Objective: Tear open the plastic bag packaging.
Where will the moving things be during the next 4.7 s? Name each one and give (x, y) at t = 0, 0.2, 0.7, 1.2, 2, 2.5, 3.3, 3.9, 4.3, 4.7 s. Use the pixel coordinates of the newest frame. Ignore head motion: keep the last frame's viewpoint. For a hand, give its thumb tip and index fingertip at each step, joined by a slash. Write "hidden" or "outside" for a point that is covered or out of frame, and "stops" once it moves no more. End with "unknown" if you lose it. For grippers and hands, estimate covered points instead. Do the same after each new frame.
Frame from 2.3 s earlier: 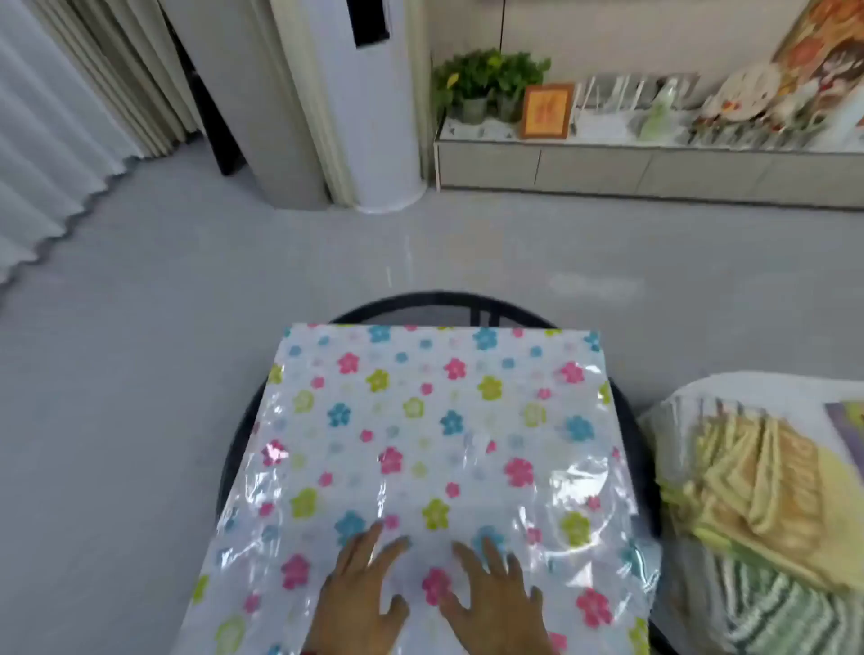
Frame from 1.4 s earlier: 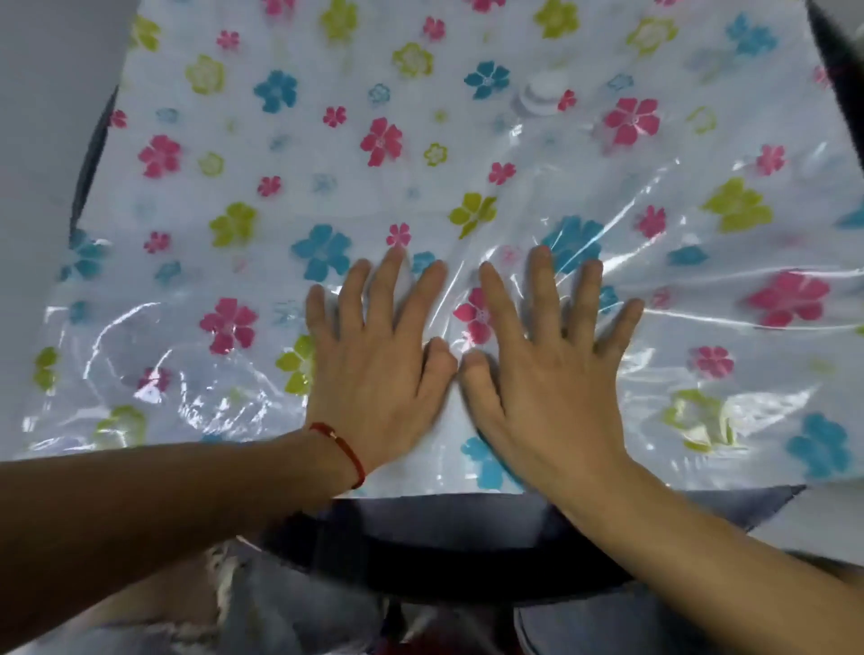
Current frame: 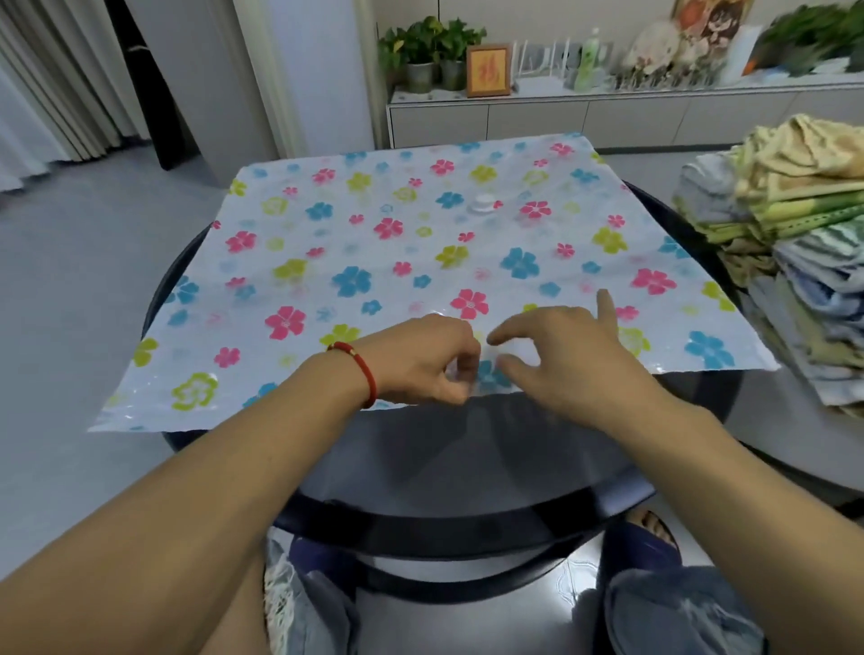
flower-print plastic bag: (419, 263) (412, 268) (409, 275) (400, 273) (404, 258) (416, 261) (452, 252) (496, 263) (470, 286) (467, 292)
left hand: (466, 387)/(464, 384) (466, 361)/(461, 364) (469, 338)/(479, 322) (467, 340)/(487, 322) (444, 308)/(481, 298) (453, 331)/(516, 325) (448, 289)/(494, 279) (500, 216)/(512, 154) (519, 251)/(539, 195) (539, 247)/(569, 167)
right hand: (495, 350)/(484, 344) (509, 372)/(497, 400) (482, 345)/(475, 350) (473, 343)/(489, 369) (539, 411)/(517, 393) (538, 381)/(522, 379) (608, 397)/(569, 381) (638, 445)/(601, 448) (691, 373)/(650, 358) (696, 472)/(666, 442)

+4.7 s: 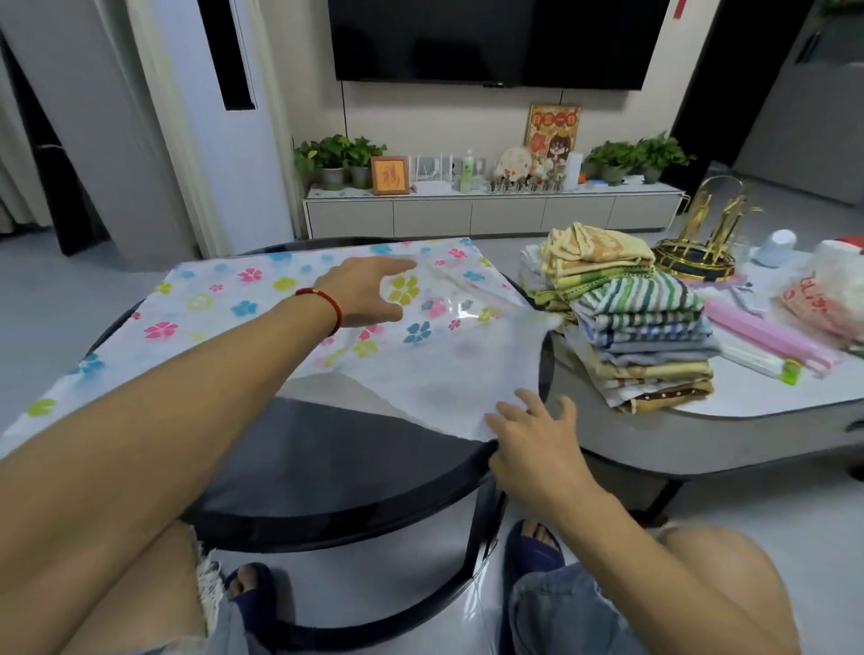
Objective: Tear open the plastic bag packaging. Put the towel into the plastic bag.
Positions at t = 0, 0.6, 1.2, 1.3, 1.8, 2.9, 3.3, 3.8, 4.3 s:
flower-print plastic bag: (351, 344) (352, 347) (365, 355) (367, 354) (358, 356) (356, 363) (346, 367) (333, 375) (361, 355)
left hand: (397, 312)/(413, 262) (294, 343)/(323, 332) (237, 356)/(270, 358) (221, 324)/(256, 324) (176, 351)/(236, 332) (235, 361)/(271, 340) (351, 320)/(391, 298) (424, 318)/(441, 298) (447, 305)/(460, 286)
right hand: (508, 450)/(494, 436) (389, 435)/(361, 447) (306, 440)/(294, 455) (326, 478)/(308, 498) (245, 454)/(224, 464) (364, 432)/(383, 404) (378, 437)/(384, 393) (556, 328)/(549, 324) (642, 267)/(648, 267)

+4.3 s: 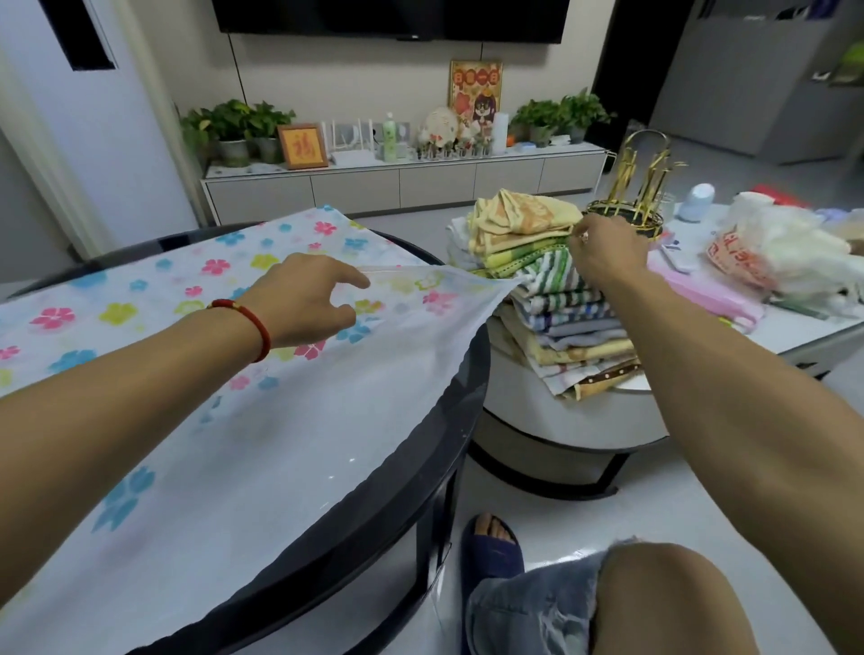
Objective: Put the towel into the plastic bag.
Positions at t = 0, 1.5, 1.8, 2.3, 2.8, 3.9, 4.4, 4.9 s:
flower-print plastic bag: (243, 385) (181, 422) (178, 431) (182, 400) (204, 380) (273, 367) (183, 401) (182, 407)
yellow towel with orange lettering: (524, 219) (314, 338) (324, 350) (338, 290) (324, 272) (335, 275) stops
green and yellow checked towel: (520, 253) (520, 253) (520, 253) (520, 253) (520, 253) (518, 225) (410, 358) (248, 381)
left hand: (352, 306)/(367, 280) (306, 215)/(284, 253) (316, 264)/(312, 234) (284, 321)/(306, 220) (273, 313)/(304, 216) (358, 314)/(368, 261) (329, 226)/(328, 215) (314, 237)/(319, 198)
right hand: (575, 236)/(581, 236) (348, 357)/(357, 339) (323, 400)/(324, 365) (292, 342)/(310, 317) (299, 310)/(308, 286) (540, 213)/(534, 198) (415, 294)/(395, 275) (249, 434)/(260, 384)

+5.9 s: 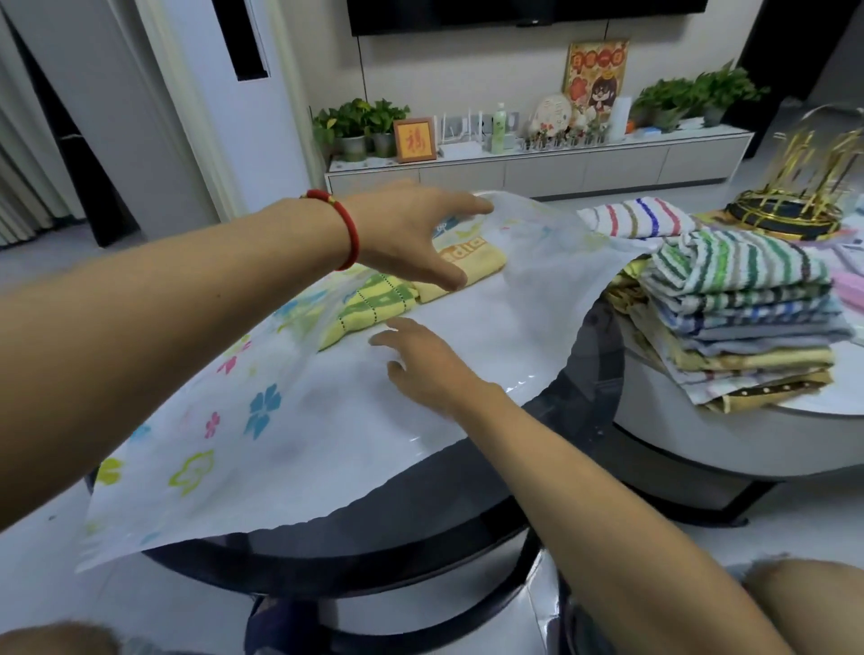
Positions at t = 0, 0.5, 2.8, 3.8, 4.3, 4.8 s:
flower-print plastic bag: (351, 358) (375, 351) (385, 339) (356, 365) (390, 362) (356, 362)
green and white striped towel: (740, 265) (713, 264) (215, 377) (217, 340) stops
blue and white striped towel: (749, 309) (749, 309) (749, 309) (749, 309) (714, 283) (737, 330)
left hand: (467, 277)/(491, 197) (504, 283)/(511, 219) (289, 305)/(261, 318) (464, 349)/(482, 284) (495, 330)/(511, 286) (437, 285)/(441, 232)
right hand: (397, 359)/(375, 335) (764, 256)/(763, 256) (247, 412)/(232, 392) (583, 386)/(553, 373) (715, 297)/(750, 270) (736, 245)/(708, 255)

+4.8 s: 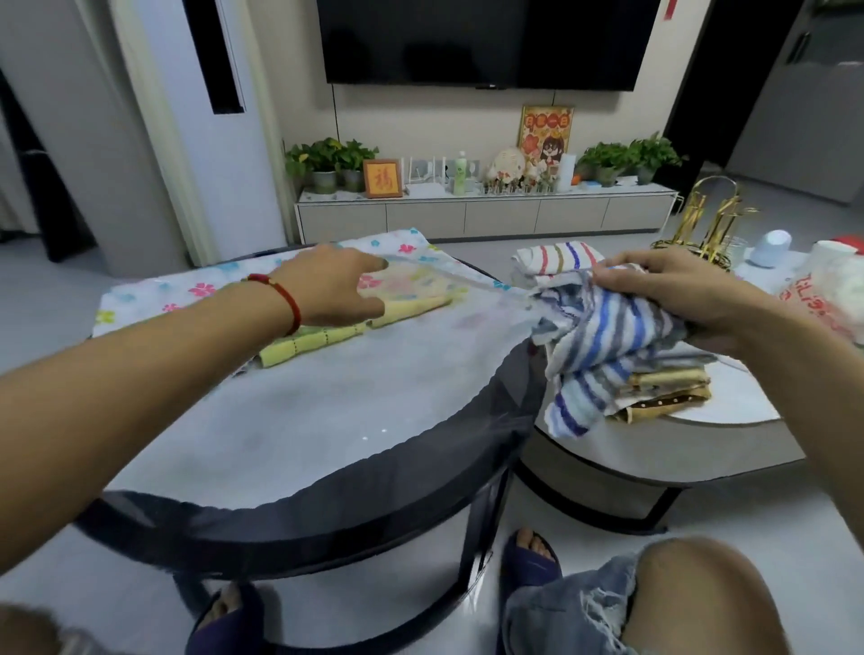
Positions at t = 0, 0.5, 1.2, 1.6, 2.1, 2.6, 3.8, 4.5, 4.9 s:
flower-print plastic bag: (311, 365) (306, 360) (292, 317) (315, 355) (331, 362) (336, 364) (290, 340) (337, 367) (358, 363)
blue and white striped towel: (603, 340) (384, 386) (382, 283) (405, 281) stops
plain grey towel: (675, 359) (675, 359) (675, 359) (675, 359) (627, 318) (629, 318) (264, 304) (283, 312) (283, 312)
yellow towel with orange lettering: (664, 378) (664, 378) (664, 378) (664, 378) (664, 378) (664, 378) (664, 378) (664, 378) (628, 344)
left hand: (382, 302)/(388, 260) (381, 237)/(373, 217) (354, 170)/(337, 188) (386, 255)/(385, 232) (412, 320)/(433, 280) (392, 319)/(413, 294) (307, 199)/(316, 220) (458, 323)/(449, 295) (462, 322)/(466, 295)
right hand: (597, 277)/(586, 285) (411, 381)/(406, 370) (389, 291)/(406, 270) (440, 323)/(428, 318) (652, 311)/(649, 315) (639, 329)/(642, 291) (298, 328)/(301, 301) (634, 358)/(623, 353) (644, 346)/(650, 331)

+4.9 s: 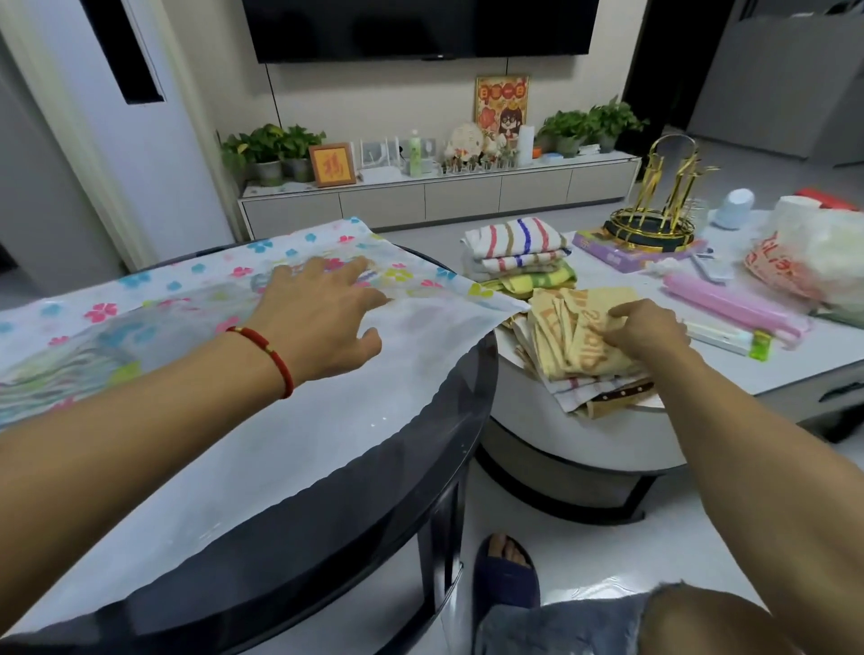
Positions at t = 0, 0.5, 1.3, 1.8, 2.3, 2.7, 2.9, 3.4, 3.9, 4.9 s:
flower-print plastic bag: (250, 392) (200, 413) (157, 403) (166, 417) (247, 402) (252, 390) (216, 402) (164, 407) (167, 401) (273, 388)
yellow towel with orange lettering: (583, 331) (578, 366) (385, 325) (392, 329) stops
white towel with red and blue stripes: (587, 389) (587, 389) (587, 389) (587, 389) (571, 343) (578, 340) (590, 353) (266, 405) (222, 404) (276, 424)
tan towel with brown dotted band: (618, 397) (618, 397) (618, 397) (618, 397) (618, 397) (618, 397) (618, 397) (618, 397) (618, 397) (581, 360)
left hand: (378, 328)/(385, 294) (255, 356)/(265, 323) (178, 281)/(200, 229) (250, 367)/(263, 282) (356, 343)/(372, 280) (358, 325)/(367, 283) (307, 306)/(309, 285) (241, 214)/(249, 204) (244, 228)/(253, 212) (424, 334)/(425, 297)
right hand: (603, 329)/(610, 312) (587, 338)/(559, 319) (365, 388)/(375, 347) (462, 368)/(457, 381) (610, 327)/(611, 320) (603, 328)/(608, 289) (591, 309)/(587, 294) (293, 332)/(287, 337) (266, 413)/(268, 389) (593, 355)/(609, 330)

